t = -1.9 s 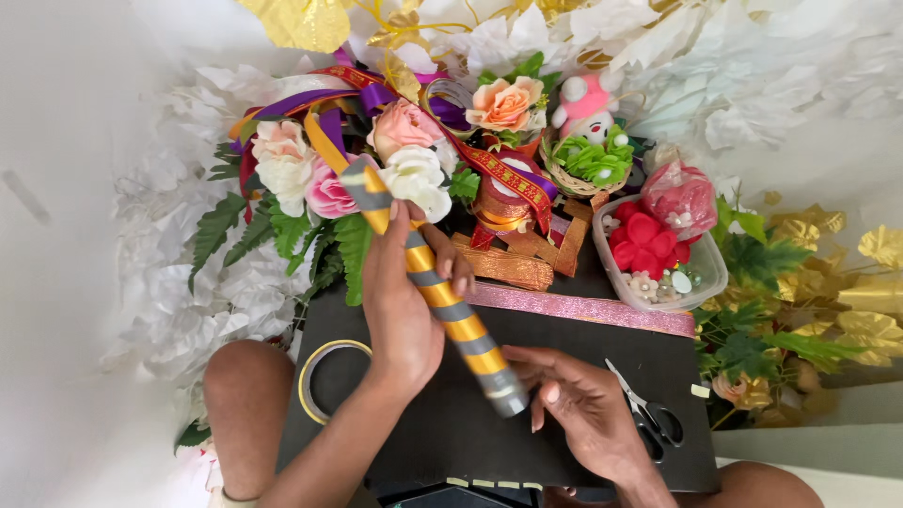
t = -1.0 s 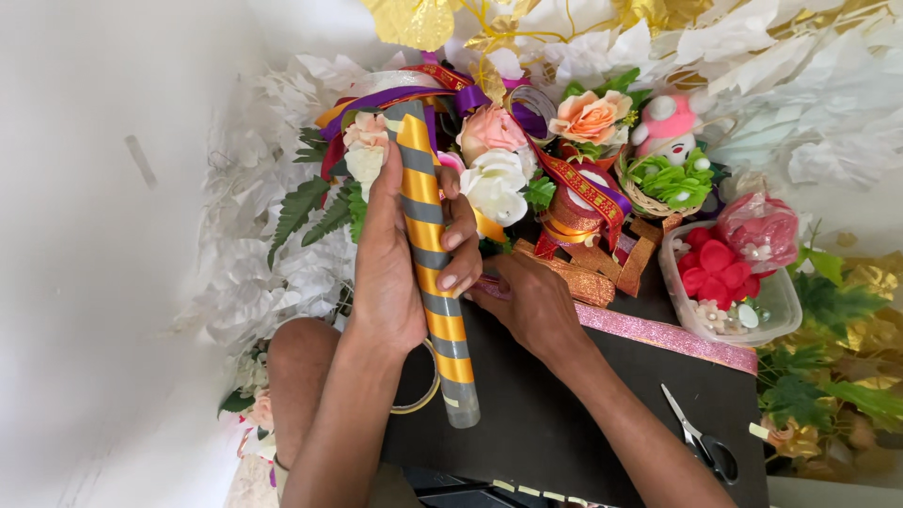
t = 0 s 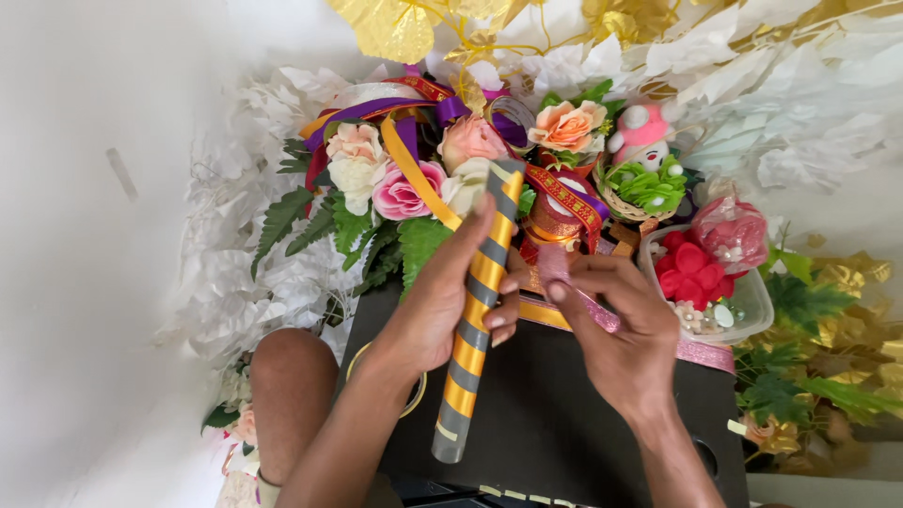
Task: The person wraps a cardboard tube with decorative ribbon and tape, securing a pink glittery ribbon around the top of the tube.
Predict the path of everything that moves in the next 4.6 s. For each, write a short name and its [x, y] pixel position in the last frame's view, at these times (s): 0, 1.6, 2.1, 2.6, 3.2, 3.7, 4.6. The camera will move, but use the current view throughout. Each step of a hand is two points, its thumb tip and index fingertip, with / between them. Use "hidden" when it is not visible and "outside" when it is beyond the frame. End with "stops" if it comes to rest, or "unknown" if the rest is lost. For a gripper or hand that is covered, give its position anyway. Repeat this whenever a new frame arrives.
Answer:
grey tube with gold ribbon stripes: [478, 309] [577, 395] [567, 383] [573, 396] [579, 394] [580, 388] [567, 379]
pink glitter ribbon: [683, 349] [673, 343] hidden hidden [645, 434] [639, 434] [649, 426]
left hand: [488, 199]/[510, 256] [667, 381]/[636, 383] [608, 284]/[625, 349] [635, 303]/[640, 364] [644, 319]/[618, 373] [656, 339]/[644, 365] [638, 315]/[612, 349]
right hand: [552, 290]/[557, 288] [661, 391]/[669, 385] unknown

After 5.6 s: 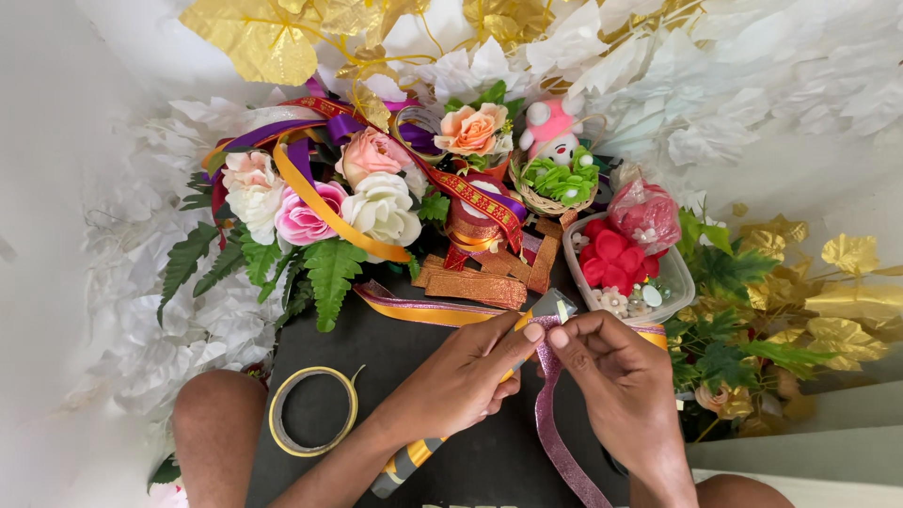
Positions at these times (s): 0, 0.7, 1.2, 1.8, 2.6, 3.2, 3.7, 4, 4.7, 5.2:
grey tube with gold ribbon stripes: [476, 394] [480, 391] [478, 392] [492, 348] [497, 353] [499, 354] [503, 358] [512, 355] stops
pink glitter ribbon: [547, 430] [548, 428] [552, 436] [575, 470] [573, 469] [572, 468] [570, 467] [572, 456] [561, 432] [560, 430]
small pale tape piece: outside outside outside outside outside [505, 505] outside [592, 404] [560, 339] [557, 340]
left hand: [542, 325]/[532, 362] [545, 331]/[525, 368] [545, 334]/[526, 367] [535, 330]/[507, 359] [539, 337]/[520, 364] [540, 340]/[521, 368] [544, 341]/[524, 372] [554, 342]/[561, 343] [557, 348]/[543, 371] [558, 345]/[546, 376]
right hand: [555, 333]/[557, 348] [559, 334]/[562, 353] [569, 340]/[567, 340] outside outside outside outside [613, 412]/[619, 407] [568, 337]/[571, 346] [564, 345]/[578, 347]

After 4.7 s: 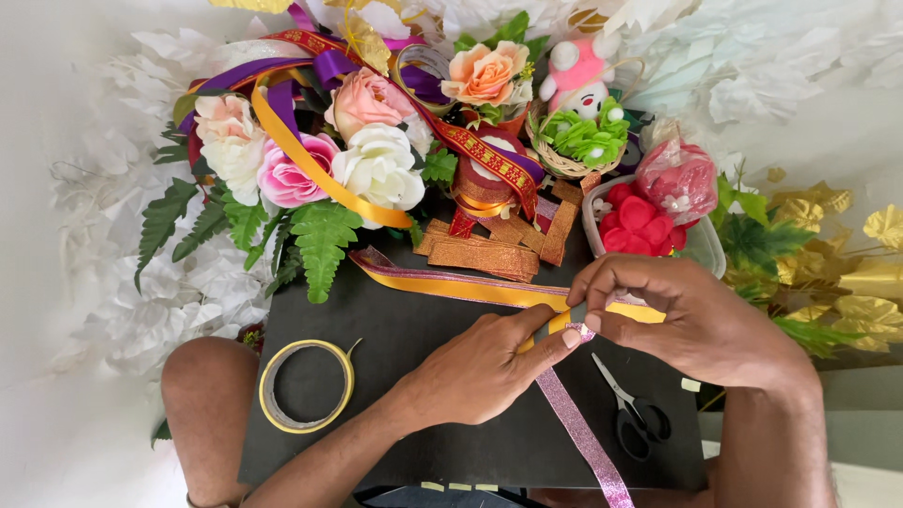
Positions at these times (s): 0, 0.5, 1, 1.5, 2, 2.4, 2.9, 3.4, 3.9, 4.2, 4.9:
grey tube with gold ribbon stripes: [528, 344] [530, 344] [536, 344] [535, 344] [529, 343] [526, 342] [523, 337] [494, 362] [489, 371] [485, 370] [501, 378]
pink glitter ribbon: [576, 423] [575, 422] [579, 423] [578, 419] [575, 418] [575, 416] [570, 414] [568, 410] [564, 401] [567, 400] [571, 407]
small pale tape piece: [584, 330] [581, 329] [586, 327] [584, 327] [577, 325] [577, 317] [574, 306] [571, 299] [563, 273] [550, 263] hidden
left hand: [578, 335]/[558, 354] [579, 332]/[560, 361] [581, 333]/[586, 326] [578, 340]/[575, 342] [575, 329]/[573, 340] [572, 327]/[560, 331] [568, 326]/[564, 326] [567, 314]/[564, 337] [558, 290]/[557, 325] [546, 278]/[538, 336] [541, 266]/[542, 348]
right hand: [588, 320]/[592, 331] [583, 328]/[598, 331] [584, 326]/[574, 296] [577, 312]/[577, 328] [573, 312]/[567, 319] [572, 301]/[557, 311] [569, 312]/[555, 306] [567, 310]/[553, 299] [561, 318]/[540, 286] [561, 328]/[554, 324] [562, 321]/[562, 343]

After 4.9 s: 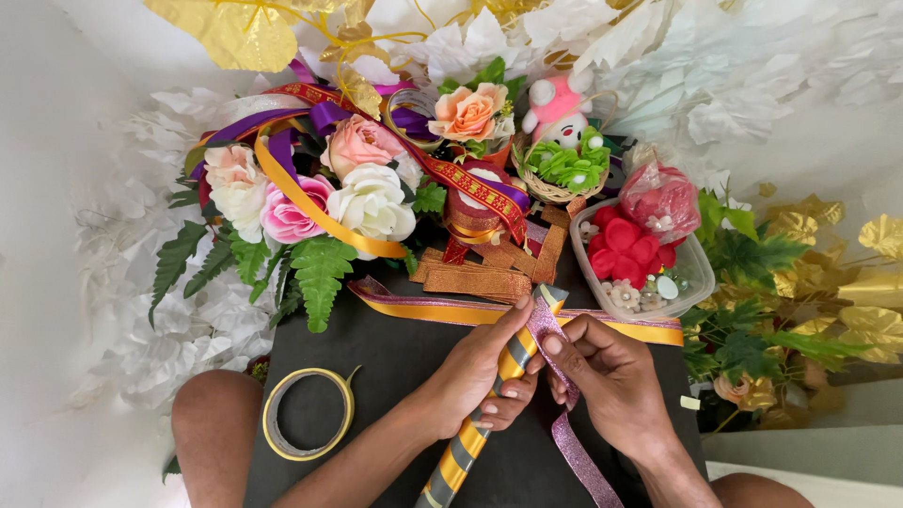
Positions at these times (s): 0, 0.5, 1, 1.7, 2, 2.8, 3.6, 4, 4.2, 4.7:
grey tube with gold ribbon stripes: [492, 399] [491, 401] [493, 404] [511, 394] [507, 393] stops
pink glitter ribbon: [562, 426] [566, 436] [561, 433] [563, 426] [565, 424] [584, 423] stops
left hand: [525, 288]/[531, 369] [531, 293]/[528, 374] [534, 300]/[527, 379] [543, 305]/[547, 387] [551, 308]/[529, 382] [531, 293]/[524, 377] [533, 296]/[524, 382] [536, 300]/[522, 386] [536, 298]/[522, 383] [530, 291]/[526, 380]

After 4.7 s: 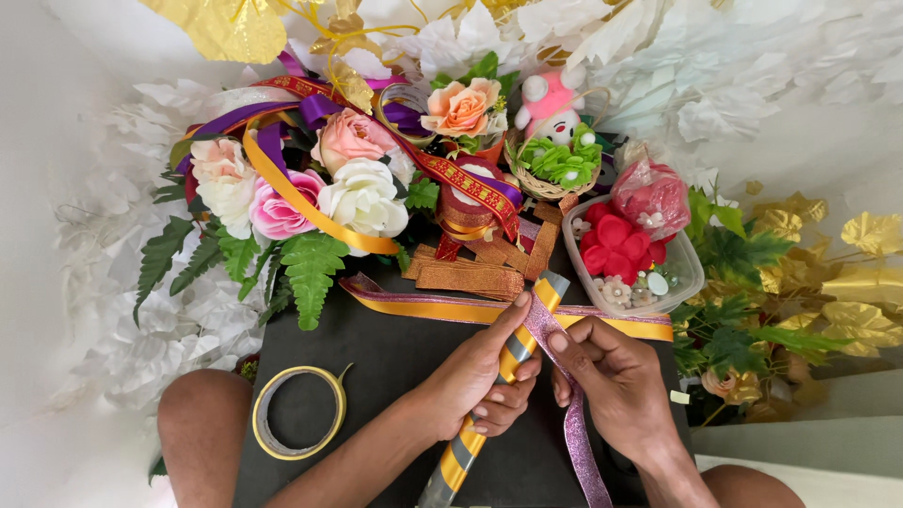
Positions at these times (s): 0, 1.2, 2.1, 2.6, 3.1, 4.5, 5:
left hand: [523, 287]/[518, 376] [530, 300]/[516, 388] [546, 308]/[525, 380] [538, 303]/[518, 376] [532, 297]/[519, 376] [532, 313]/[515, 389] [539, 309]/[540, 387]
right hand: [555, 339]/[558, 367] [550, 347]/[544, 329] [553, 339]/[539, 345] [552, 343]/[548, 355] [554, 345]/[554, 365] [549, 354]/[530, 352] [558, 344]/[542, 346]

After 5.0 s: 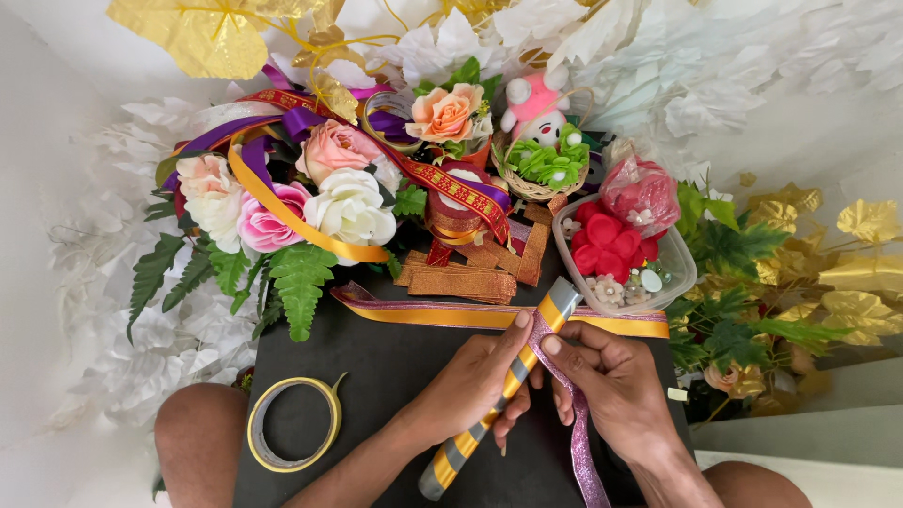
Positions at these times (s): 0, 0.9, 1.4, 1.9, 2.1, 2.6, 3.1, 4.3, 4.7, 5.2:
left hand: [526, 311]/[532, 389] [521, 303]/[512, 381] [519, 303]/[514, 383] [520, 310]/[512, 390] [521, 310]/[514, 391] [525, 310]/[525, 398] [534, 316]/[519, 387] [519, 303]/[514, 383] [520, 308]/[513, 387] [514, 308]/[507, 393]
right hand: [549, 345]/[535, 347] [543, 352]/[540, 375] [541, 353]/[541, 374] [539, 356]/[544, 365] [539, 357]/[539, 335] [544, 355]/[528, 352] [544, 347]/[530, 345] [538, 357]/[537, 375] [536, 359]/[539, 376] [534, 364]/[522, 357]

